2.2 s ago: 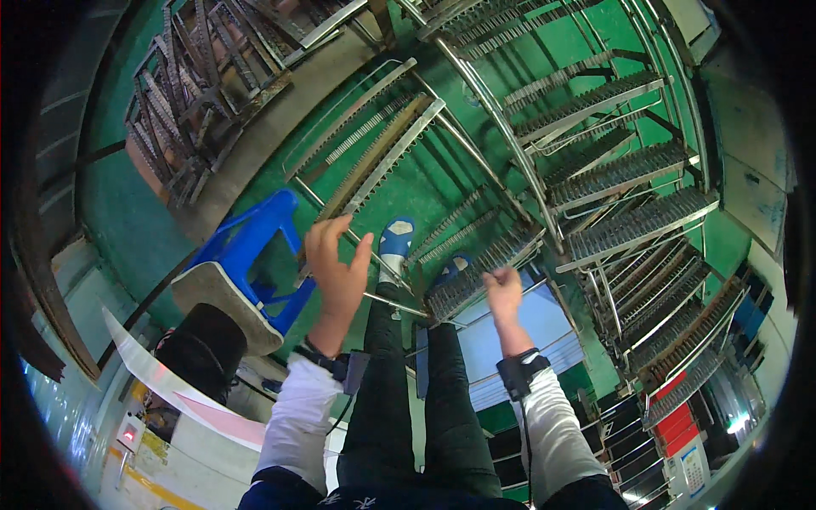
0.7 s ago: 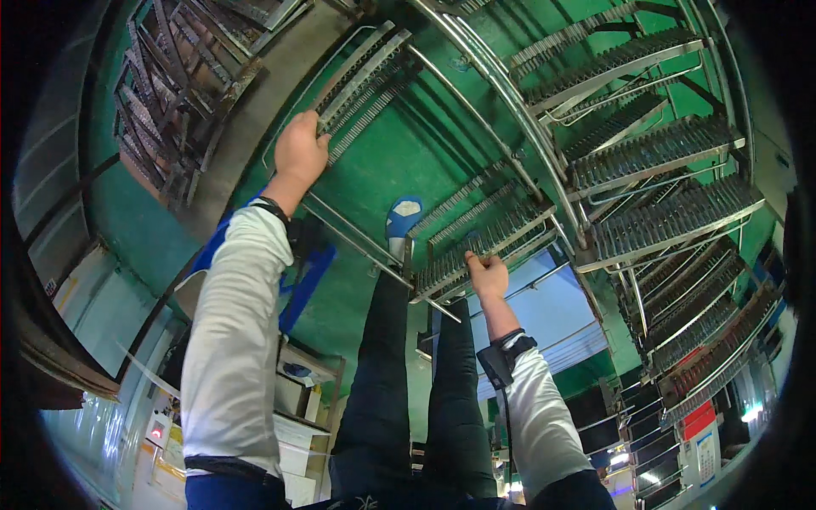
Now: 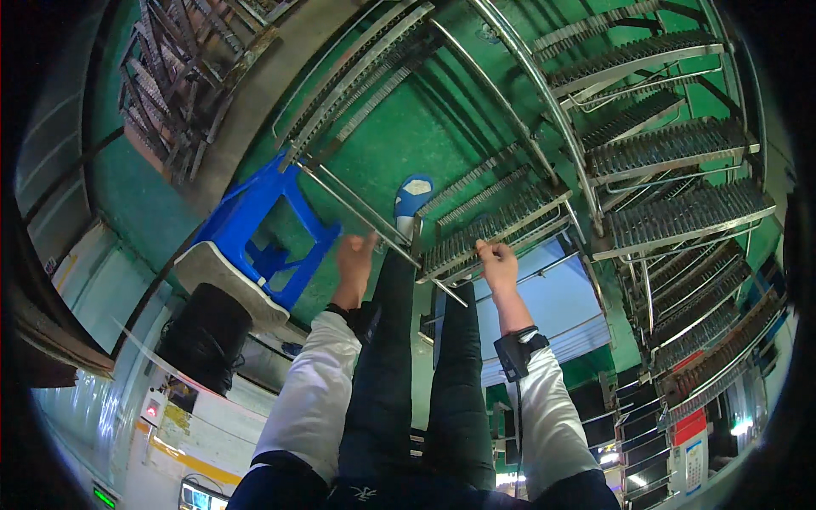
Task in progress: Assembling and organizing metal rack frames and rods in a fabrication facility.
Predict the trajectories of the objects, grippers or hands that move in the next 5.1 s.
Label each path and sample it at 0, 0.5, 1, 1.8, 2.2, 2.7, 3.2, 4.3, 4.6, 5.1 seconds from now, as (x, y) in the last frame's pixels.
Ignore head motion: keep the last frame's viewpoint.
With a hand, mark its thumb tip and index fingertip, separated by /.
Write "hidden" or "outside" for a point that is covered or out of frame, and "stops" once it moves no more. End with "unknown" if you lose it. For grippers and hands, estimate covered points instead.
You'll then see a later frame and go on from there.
steel rack frame with toothed rails: (418, 156) (416, 158) (426, 157) (438, 156) (411, 160) (423, 161) (419, 161) (407, 155) stops
left hand: (369, 231)/(360, 242) (382, 250)/(386, 257) (386, 238)/(380, 244) (531, 129)/(529, 125) (397, 95)/(380, 68) (334, 97)/(311, 88) (328, 90)/(310, 71) (355, 234)/(355, 235) (398, 251)/(400, 255) (401, 251)/(406, 251)
right hand: (478, 242)/(485, 255) (484, 246)/(486, 256) (491, 242)/(489, 255) (506, 270)/(502, 271) (497, 251)/(494, 243) (509, 259)/(501, 265) (510, 257)/(503, 265) (505, 265)/(508, 263) (508, 263)/(509, 260) (511, 261)/(512, 259)

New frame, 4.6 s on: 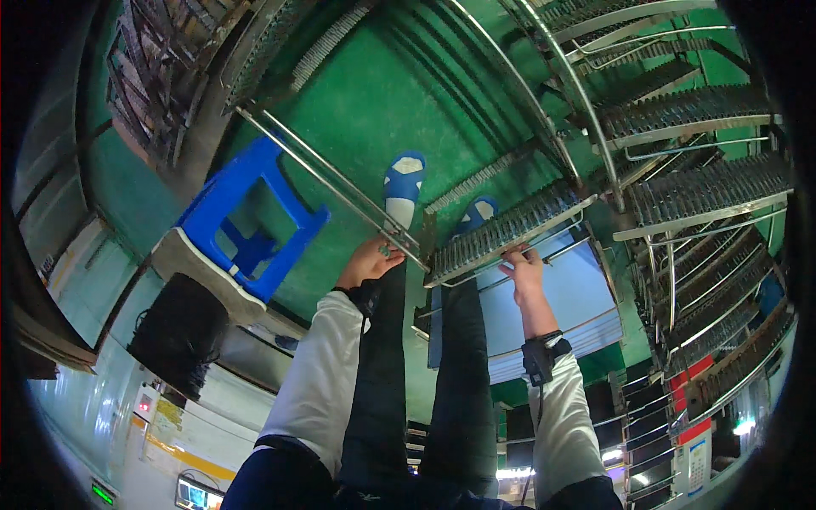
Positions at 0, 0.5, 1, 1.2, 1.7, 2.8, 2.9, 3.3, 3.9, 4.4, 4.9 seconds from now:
steel rack frame with toothed rails: (395, 127) (395, 129) (394, 129) (396, 129) (396, 130) (395, 126) (393, 127) (393, 129) (382, 121) (412, 111) (412, 111)
steel rack frame with toothed rails: (625, 57) (625, 57) (625, 57) (625, 57) (625, 57) (625, 57) (625, 57) (625, 57) (625, 57) (625, 57) (623, 4)
left hand: (389, 235)/(391, 240) (391, 235)/(397, 235) (391, 234)/(397, 236) (395, 236)/(397, 243) (378, 237)/(400, 233) (414, 235)/(408, 235) (413, 234)/(407, 234) (408, 234)/(409, 234) (412, 236)/(411, 239) (416, 48)/(401, 33) unknown
right hand: (513, 250)/(513, 246) (516, 247)/(517, 245) (515, 249)/(516, 245) (516, 249)/(517, 245) (514, 247)/(515, 245) (512, 246)/(514, 242) (512, 247)/(513, 243) (513, 247)/(514, 245) (508, 247)/(513, 242) (688, 251)/(686, 235) (723, 209)/(713, 205)

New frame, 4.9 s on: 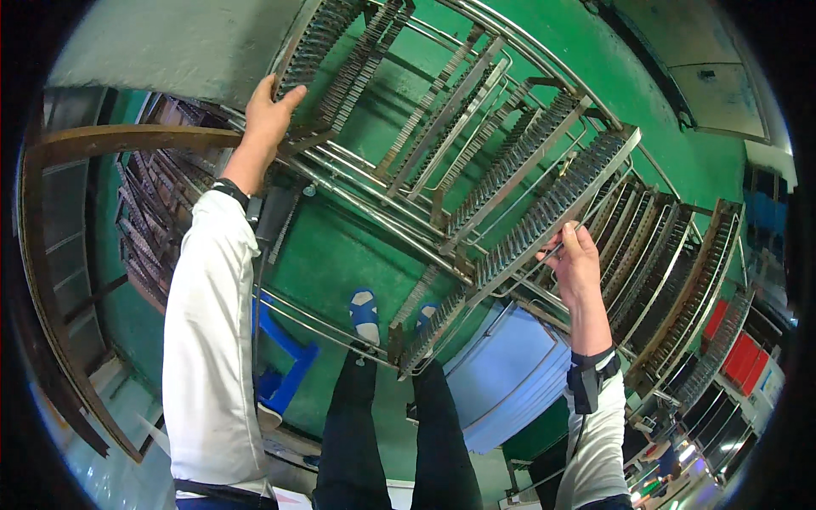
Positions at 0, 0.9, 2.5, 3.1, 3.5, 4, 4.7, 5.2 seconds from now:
steel rack frame with toothed rails: (440, 121) (452, 159) (524, 351) (386, 344) (389, 314) (366, 307) (363, 310) (348, 295)
left hand: (300, 90)/(274, 77) (245, 58)/(241, 62) (407, 485)/(398, 478) (432, 381)/(457, 381) (426, 343)/(447, 345) (363, 344)/(364, 355) (282, 299)/(260, 276) (262, 270)/(240, 240)
right hand: (569, 225)/(559, 229) (592, 305)/(582, 312) unknown

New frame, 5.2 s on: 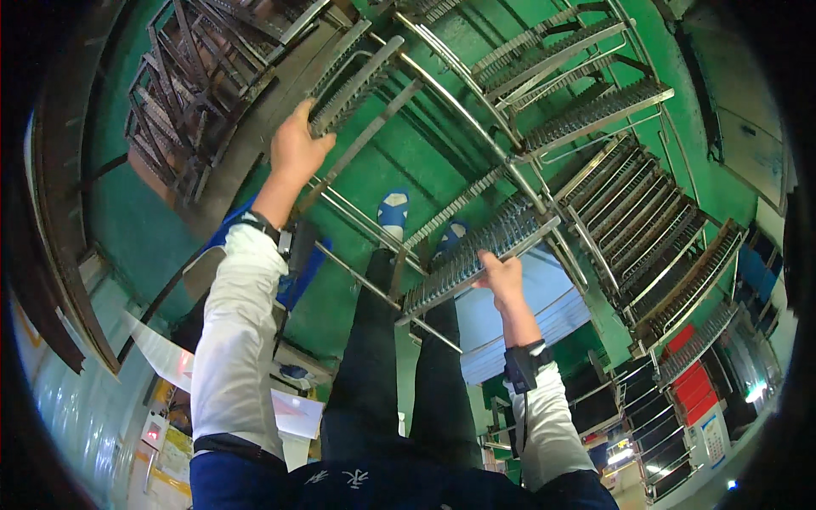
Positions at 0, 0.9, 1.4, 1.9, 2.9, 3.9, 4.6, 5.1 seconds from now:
steel rack frame with toothed rails: (414, 185) (405, 165) (401, 160) (395, 155) (406, 170) (411, 177) (384, 167) (398, 158)
left hand: (332, 137)/(313, 100) (337, 115)/(322, 89) (318, 111)/(308, 97) (311, 99)/(299, 71) (409, 176)/(399, 162) (478, 210)/(470, 218) (314, 105)/(288, 67) (339, 83)/(323, 38)
right hand: (482, 252)/(479, 257) (471, 224)/(474, 236) (473, 228)/(476, 243) (469, 227)/(468, 240) (492, 237)/(500, 242) (484, 241)/(493, 231) (467, 241)/(502, 245) (496, 240)/(501, 244)

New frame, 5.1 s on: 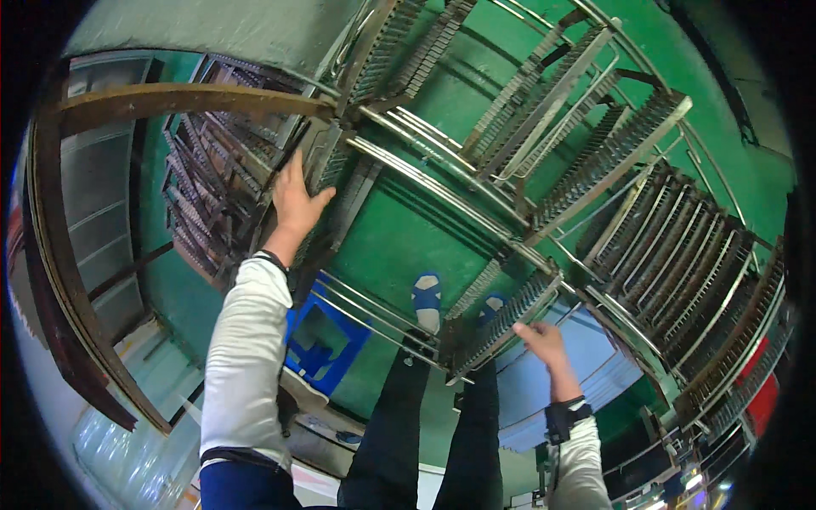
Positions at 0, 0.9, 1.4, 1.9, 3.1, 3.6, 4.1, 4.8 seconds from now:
steel rack frame with toothed rails and long rods: (491, 96) (528, 96) (555, 121) (686, 201) (426, 399) (441, 325) (454, 314) (411, 310)
left hand: (331, 189)/(301, 148) (384, 37)/(379, 51) (436, 74)/(421, 80) (591, 390)/(567, 375) (489, 442)/(525, 425) (498, 350)/(514, 354) (380, 328)/(356, 320) (320, 289)/(294, 293)
right hand: (522, 322)/(532, 321) (616, 218)/(614, 204) (630, 237)/(624, 245) (668, 280)/(656, 278) (342, 496)/outside (332, 359)/(335, 349) (501, 353)/(522, 360) (482, 370)/(501, 380)

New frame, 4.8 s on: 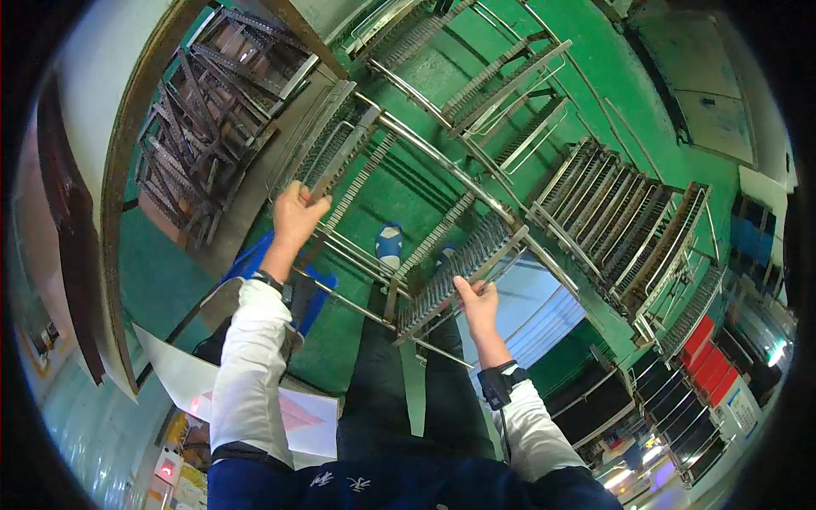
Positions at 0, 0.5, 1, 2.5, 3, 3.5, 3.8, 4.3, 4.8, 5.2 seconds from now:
steel rack frame with toothed rails and long rods: (402, 223) (399, 216) (385, 213) (391, 210) (396, 224) (581, 211) (766, 338) (741, 345) (716, 308) (708, 303)
left hand: (330, 199)/(305, 203) (322, 177)/(301, 175) (302, 172)/(279, 159) (304, 166)/(282, 160) (280, 139)/(255, 139) (324, 52)/(298, 61) (656, 123)/(632, 121) (734, 296)/(728, 308) (701, 267)/(694, 277) (695, 281)/(684, 279)
right hand: (459, 277)/(474, 288) (469, 275)/(482, 284) (463, 279)/(483, 289) (467, 276)/(486, 287) (484, 289)/(506, 298) (616, 304)/(630, 305) (739, 360)/(740, 360) (742, 356)/(737, 363) (714, 323)/(712, 329) (711, 325)/(710, 327)

